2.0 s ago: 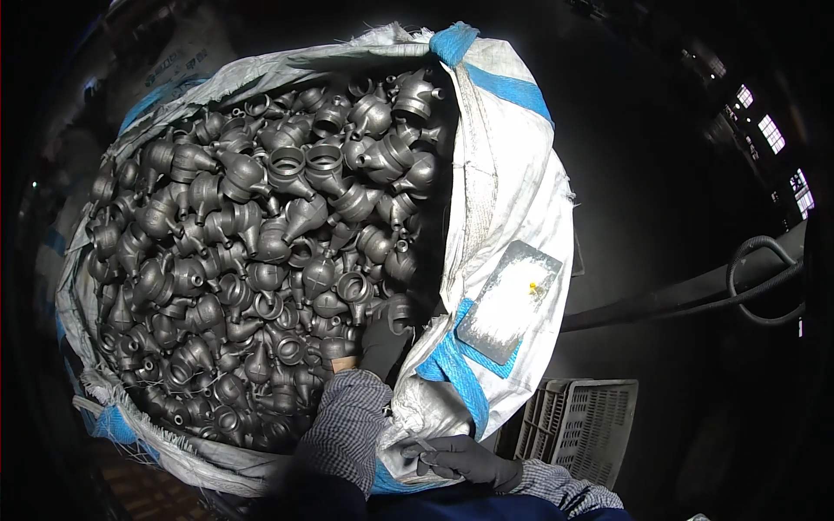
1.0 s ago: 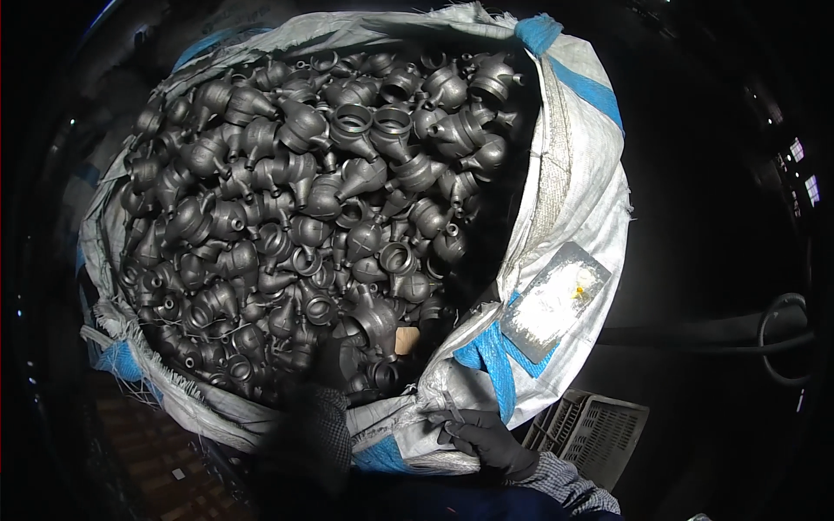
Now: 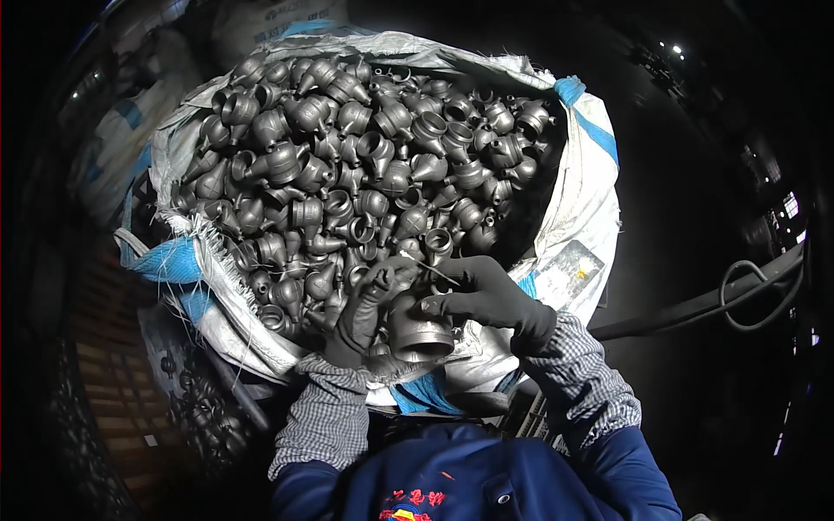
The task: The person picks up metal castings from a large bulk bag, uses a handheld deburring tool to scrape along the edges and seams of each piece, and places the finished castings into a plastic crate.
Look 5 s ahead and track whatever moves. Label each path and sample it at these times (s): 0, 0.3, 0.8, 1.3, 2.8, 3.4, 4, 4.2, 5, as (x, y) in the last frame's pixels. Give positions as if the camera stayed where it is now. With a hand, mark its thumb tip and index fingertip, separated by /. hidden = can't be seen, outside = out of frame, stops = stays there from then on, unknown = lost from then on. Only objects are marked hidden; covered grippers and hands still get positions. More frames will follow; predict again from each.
gray metal casting: (417, 326) (402, 320) (401, 318) (397, 325) (426, 335) (433, 341) (415, 339) (405, 334) (400, 334)
thin metal deburring tool: (435, 271) (457, 267) (468, 323) (457, 340) (479, 337) (501, 299) (471, 308) (456, 343) (450, 349)
left hand: (383, 284)/(395, 258) (388, 294)/(416, 285) (353, 303)/(388, 294) (352, 311)/(395, 303) (380, 313)/(399, 304) (382, 325)/(400, 312) (373, 324)/(406, 314) (361, 325)/(394, 313) (358, 330)/(380, 311)
right hand: (431, 304)/(423, 280) (446, 294)/(436, 287) (450, 367)/(435, 344) (437, 374)/(427, 348) (466, 365)/(458, 352) (482, 325)/(469, 320) (487, 344)/(476, 315) (478, 375)/(468, 343) (474, 384)/(461, 346)

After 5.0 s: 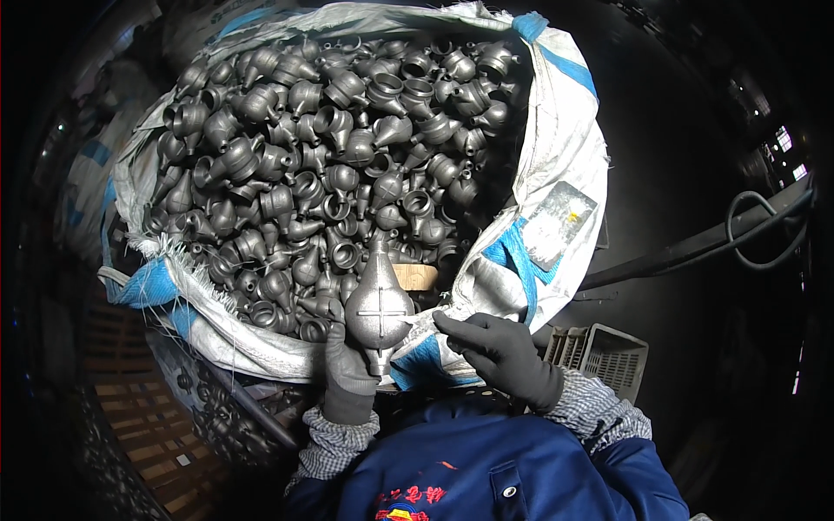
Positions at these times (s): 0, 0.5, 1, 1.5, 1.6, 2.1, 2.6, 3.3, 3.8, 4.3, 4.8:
gray metal casting: (379, 310) (378, 312) (380, 314) (385, 314) (391, 313) (404, 316) (400, 315) (432, 320) (429, 318) (396, 324) (389, 337)
thin metal deburring tool: (429, 320) (423, 322) (429, 327) (452, 296) (449, 310) (436, 298) (443, 284) (487, 264) (492, 263) (462, 292) (448, 300)
left hand: (333, 314)/(356, 289) (333, 321)/(357, 295) (333, 318)/(356, 294) (337, 315)/(364, 293) (341, 316)/(370, 293) (350, 321)/(375, 294) (347, 309)/(391, 294) (397, 322)/(402, 303) (437, 348)/(396, 294) (350, 319)/(356, 297) (340, 326)/(344, 309)
right hand: (463, 355)/(438, 317) (462, 353)/(439, 318) (465, 354)/(442, 322) (447, 343)/(446, 294) (428, 347)/(438, 287) (424, 335)/(413, 296) (441, 312)/(425, 302) (454, 285)/(452, 278) (465, 278)/(460, 280) (449, 324)/(440, 301) (443, 325)/(429, 322)

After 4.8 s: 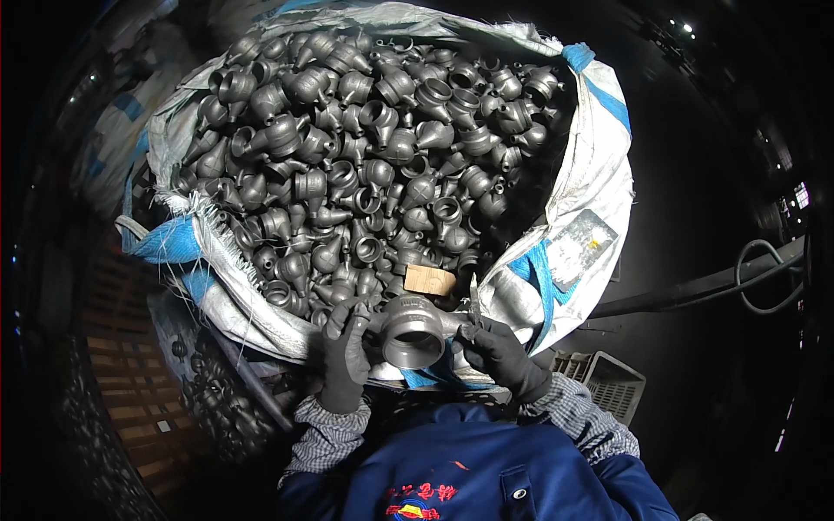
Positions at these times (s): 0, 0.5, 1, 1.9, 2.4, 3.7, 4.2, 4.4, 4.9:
gray metal casting: (412, 331) (423, 329) (415, 314) (427, 314) (401, 311) (202, 398) hidden hidden hidden
thin metal deburring tool: (474, 303) (473, 307) (479, 304) (507, 284) (481, 296) (467, 341) (453, 338) (459, 333) (476, 332)
left hand: (367, 314)/(372, 297) (382, 314)/(381, 289) (365, 315)/(367, 289) (380, 319)/(378, 278) (351, 305)/(371, 294) (195, 386)/(192, 381) (232, 299)/(234, 284) (331, 271)/(328, 271) (335, 294)/(330, 297)
right hand: (467, 327)/(451, 323) (471, 326)/(454, 338) (469, 320)/(456, 351) (481, 322)/(470, 303) (460, 328)/(448, 310) (467, 357)/(452, 351) (453, 353)/(439, 348) (460, 347)/(445, 341) (476, 345)/(459, 338)

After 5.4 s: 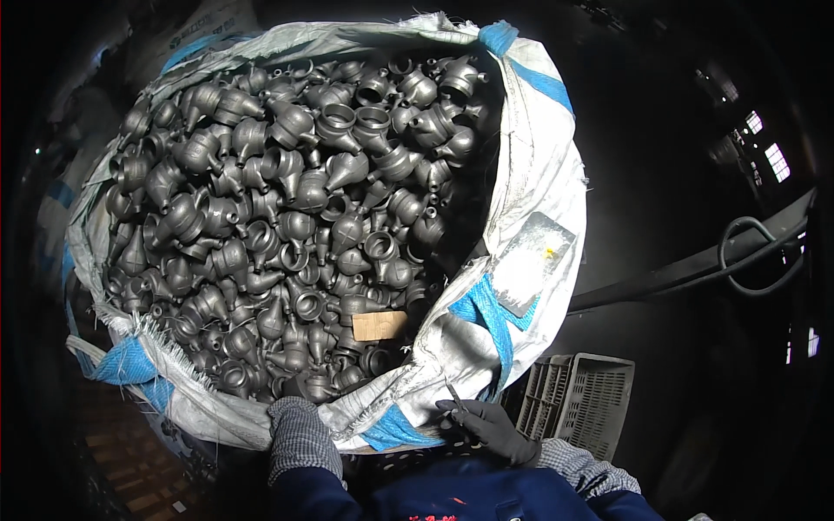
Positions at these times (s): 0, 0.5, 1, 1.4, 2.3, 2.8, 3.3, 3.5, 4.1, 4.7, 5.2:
gray metal casting: hidden (315, 348) (346, 385) (365, 377) (349, 407) (350, 405) (344, 410) (349, 408) stops
thin metal deburring tool: (455, 397) (449, 373) (410, 353) (437, 348) (391, 404) (376, 416) (378, 423) (386, 425) (375, 413) (374, 417) (381, 423)
left hand: (294, 350)/(293, 354) (305, 351)/(309, 354) (341, 388)/(340, 381) (286, 389)/(306, 366) (306, 409)/(321, 366) (307, 399)/(322, 375) (305, 408)/(310, 373) (314, 406)/(310, 369) (311, 406)/(310, 372) (310, 399)/(314, 374) (316, 404)/(315, 376)
right hand: (456, 412)/(440, 407) (442, 394)/(429, 380) (395, 386)/(391, 366) (421, 375)/(416, 383) (420, 429)/(401, 392) (428, 435)/(389, 416) (430, 443)/(395, 424) (423, 437)/(399, 418) (408, 436)/(387, 412) (428, 436)/(387, 417) (432, 441)/(393, 425)

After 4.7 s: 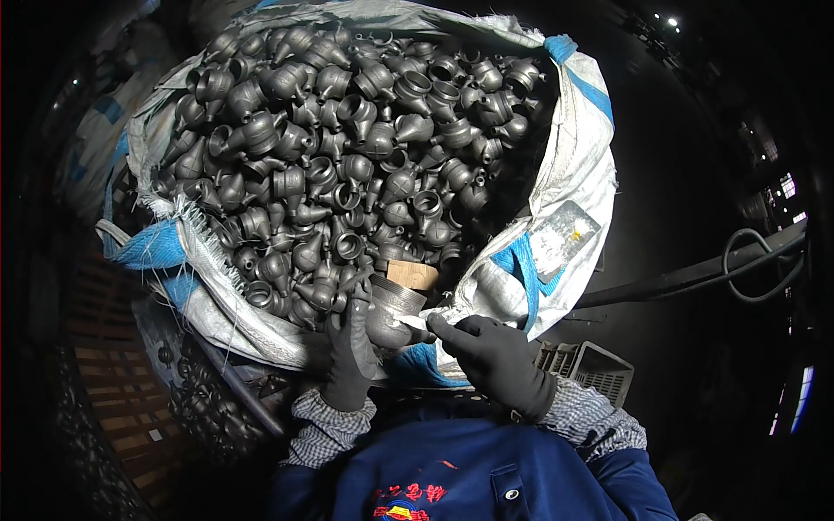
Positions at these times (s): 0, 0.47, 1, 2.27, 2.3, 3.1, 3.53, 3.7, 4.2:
gray metal casting: (392, 315) (394, 316) (399, 320) (398, 320) (397, 320) (414, 326) (400, 325) stops
thin metal deburring tool: (417, 322) (424, 326) (431, 325) (421, 307) (424, 305) (455, 289) (422, 316) (422, 314) (432, 313)
left hand: (356, 301)/(359, 285) (363, 303)/(364, 282) (375, 306)/(374, 278) (386, 312)/(372, 289) (382, 313)/(371, 290) (403, 341)/(392, 294) (408, 339)/(376, 287) stops
right hand: (460, 352)/(432, 319) (466, 353)/(437, 326) (465, 350)/(446, 321) (457, 336)/(441, 308) (456, 334)/(442, 304) (466, 321)/(457, 284) (461, 351)/(441, 316) (464, 349)/(440, 315) (466, 344)/(445, 313)

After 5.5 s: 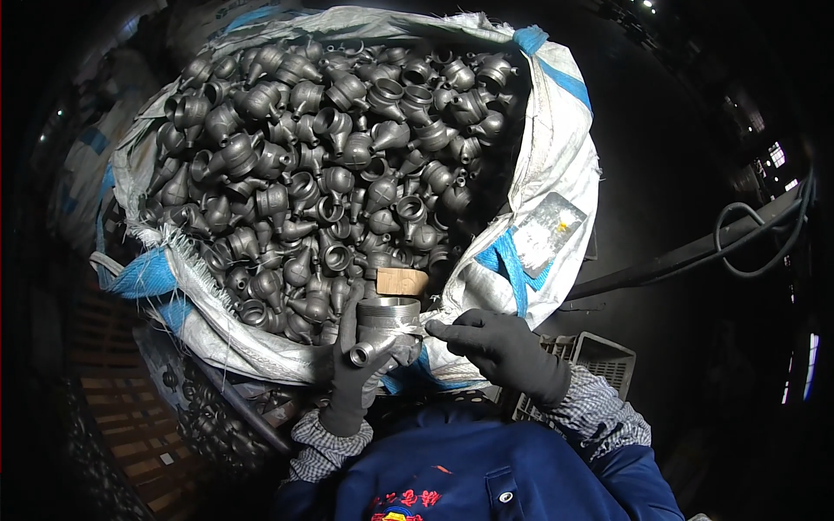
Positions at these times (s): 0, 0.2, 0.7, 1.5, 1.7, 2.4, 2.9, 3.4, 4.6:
gray metal casting: (388, 332) (391, 333) (391, 335) (405, 338) (407, 337) (396, 337) (389, 332) (410, 339) (388, 334)
thin metal deburring tool: (414, 330) (422, 334) (423, 331) (433, 310) (444, 302) (462, 296) (471, 319) (436, 305) (454, 328)
left hand: (398, 346)/(368, 293) (400, 351)/(371, 292) (395, 354)/(372, 290) (432, 365)/(383, 294) (423, 355)/(383, 289) (380, 365)/(371, 310) (368, 347)/(377, 318) (411, 366)/(391, 296) (371, 350)/(364, 306)
right hand: (466, 351)/(430, 327) (475, 348)/(433, 328) (475, 350)/(439, 329) (415, 340)/(419, 326) (426, 339)/(416, 319) (438, 334)/(425, 301) (441, 350)/(434, 299) (418, 341)/(434, 322) (440, 355)/(420, 315)

